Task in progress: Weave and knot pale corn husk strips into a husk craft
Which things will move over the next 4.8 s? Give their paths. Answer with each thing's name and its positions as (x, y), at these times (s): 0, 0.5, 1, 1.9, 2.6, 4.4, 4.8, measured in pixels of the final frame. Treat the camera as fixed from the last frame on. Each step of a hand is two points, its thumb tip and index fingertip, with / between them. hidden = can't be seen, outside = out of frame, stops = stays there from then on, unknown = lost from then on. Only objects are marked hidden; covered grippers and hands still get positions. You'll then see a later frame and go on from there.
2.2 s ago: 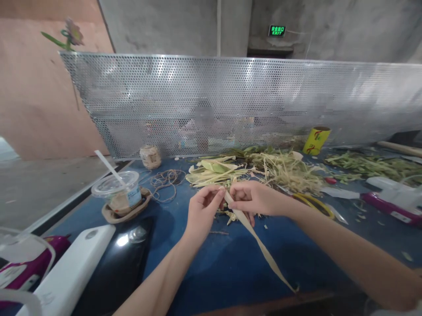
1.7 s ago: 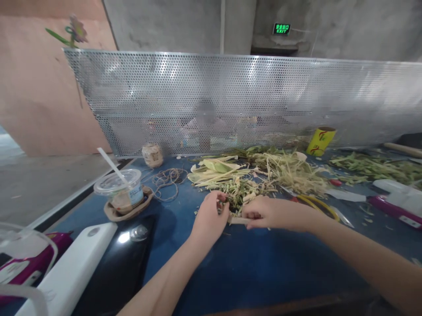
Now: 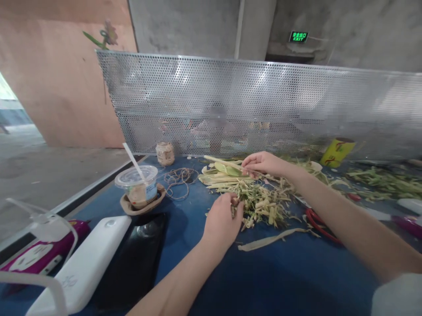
narrow pale corn husk strip: (226, 162) (248, 195) (283, 226) (284, 237) stops
long pale corn husk strip: hidden hidden hidden hidden (282, 225) (306, 254) (290, 241)
left hand: (240, 202)/(238, 200) (239, 190)/(237, 194) (260, 225)/(262, 236) (254, 224)/(253, 233) (241, 191)/(239, 201) (367, 154)/(322, 150) (271, 187)/(263, 188)
right hand: (245, 168)/(242, 169) (268, 195)/(268, 199) (279, 203)/(278, 206) (240, 165)/(239, 166) (278, 216)/(275, 221) (267, 200)/(260, 200) (269, 201)/(271, 199)

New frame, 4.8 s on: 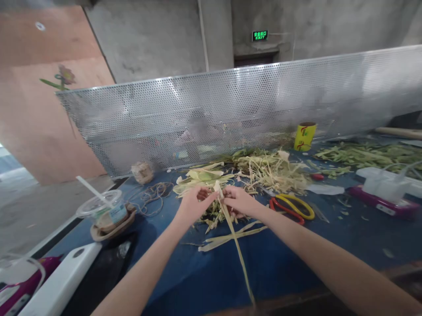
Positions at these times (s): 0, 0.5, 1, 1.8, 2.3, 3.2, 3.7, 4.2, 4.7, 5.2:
long pale corn husk strip: (235, 237) (232, 245) (231, 250) (237, 254) (242, 258) (236, 252) (249, 254) (234, 250) (232, 252) (245, 249)
left hand: (216, 190)/(212, 191) (213, 203)/(210, 209) (216, 207)/(215, 213) (212, 215)/(209, 220) (213, 217)/(211, 223) (214, 209)/(214, 214) (213, 213)/(212, 220) (216, 210)/(212, 215) (215, 210)/(212, 216) (214, 206)/(212, 212)
right hand: (220, 202)/(222, 200) (216, 209)/(217, 214) (214, 205)/(219, 214) (221, 213)/(228, 215) (222, 214)/(228, 216) (220, 207)/(223, 213) (220, 210)/(223, 215) (222, 207)/(226, 212) (218, 205)/(221, 213) (217, 198)/(217, 205)

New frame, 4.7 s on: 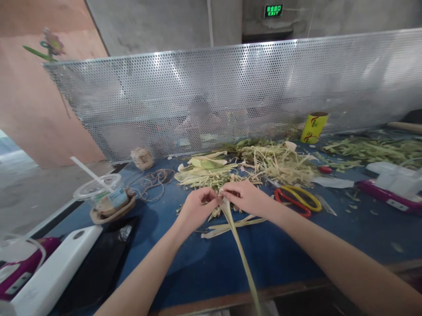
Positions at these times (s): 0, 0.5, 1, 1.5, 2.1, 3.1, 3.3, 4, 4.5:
long pale corn husk strip: (238, 241) (252, 240) (241, 238) (249, 236) (254, 238) (252, 233) (249, 234) (243, 217) (237, 215)
left hand: (220, 199)/(216, 205) (220, 195)/(217, 200) (217, 191)/(215, 194) (222, 197)/(218, 191) (220, 198)/(216, 188) (220, 198)/(216, 182) (219, 198)/(216, 182) (214, 191)/(209, 178) (223, 193)/(215, 182)

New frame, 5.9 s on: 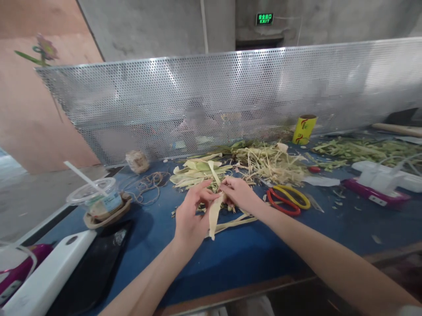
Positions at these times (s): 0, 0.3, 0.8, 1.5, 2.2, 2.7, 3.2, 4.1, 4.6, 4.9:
long pale corn husk strip: (214, 174) (215, 188) (213, 192) (216, 188) (219, 181) (222, 169) (223, 177) (240, 228) (209, 220) (238, 240)
thin split corn husk strip: (214, 215) (193, 196) (196, 184) (222, 226) (208, 264) (201, 201) (212, 203) (204, 198) (217, 235) (213, 245)
left hand: (217, 201)/(210, 182) (206, 191)/(196, 175) (214, 193)/(205, 181) (213, 199)/(213, 193) (214, 212)/(213, 206) (205, 193)/(204, 193) (213, 196)/(216, 197) (208, 198)/(212, 199) (221, 222)/(226, 224) (199, 190)/(204, 187)
right hand: (218, 188)/(222, 193) (215, 187)/(219, 195) (212, 191)/(214, 198) (214, 183)/(220, 196) (228, 176)/(233, 183) (234, 167)/(234, 167) (240, 168)/(231, 177) (218, 187)/(216, 181) (208, 171)/(208, 174) (199, 188)/(201, 192)

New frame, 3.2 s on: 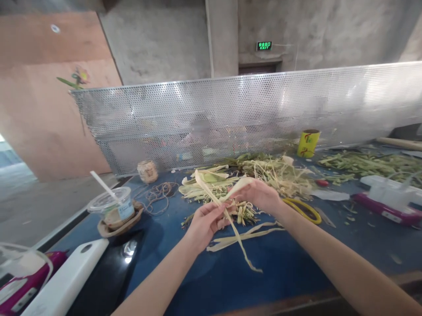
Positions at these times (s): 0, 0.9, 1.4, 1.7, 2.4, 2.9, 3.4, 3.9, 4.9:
long pale corn husk strip: (236, 188) (253, 240) (225, 230) (255, 250) (253, 244) (248, 264) (249, 267) (253, 267) (248, 275)
thin split corn husk strip: (226, 213) (217, 209) (232, 246) (229, 255) (222, 250) (242, 270) (242, 276) (229, 273) (220, 277)
left hand: (227, 206)/(229, 208) (221, 209)/(225, 209) (236, 232)/(241, 235) (215, 200)/(218, 197) (209, 200)/(212, 200) (218, 208)/(219, 210) (222, 214)/(222, 216) (220, 211)/(221, 212) (230, 215)/(231, 217)
right hand: (252, 180)/(243, 188) (231, 198)/(228, 192) (223, 182)/(223, 185) (215, 198)/(217, 202) (226, 193)/(222, 194) (228, 215)/(225, 217) (224, 211)/(218, 202) (233, 203)/(235, 208) (232, 214)/(233, 219)

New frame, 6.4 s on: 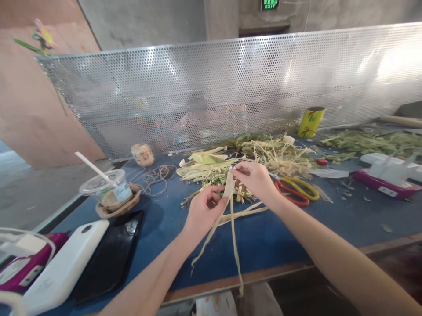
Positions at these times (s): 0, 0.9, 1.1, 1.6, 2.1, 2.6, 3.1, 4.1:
long pale corn husk strip: (218, 219) (206, 234) (201, 236) (205, 233) (211, 224) (225, 191) (224, 188) (235, 219)
thin split corn husk strip: (234, 237) (241, 238) (241, 238) (242, 240) (242, 242) (243, 244) (241, 242) (250, 261)
left hand: (227, 199)/(225, 191) (227, 194)/(226, 197) (226, 191)/(225, 198) (230, 196)/(226, 202) (230, 198)/(223, 206) (234, 201)/(228, 209) (226, 193)/(224, 202) (218, 198)/(218, 203)
right hand: (230, 172)/(232, 177) (225, 181)/(226, 180) (223, 186)/(225, 184) (222, 183)/(228, 188) (224, 177)/(230, 185) (227, 172)/(229, 177) (227, 175)/(229, 178) (225, 189)/(228, 189)

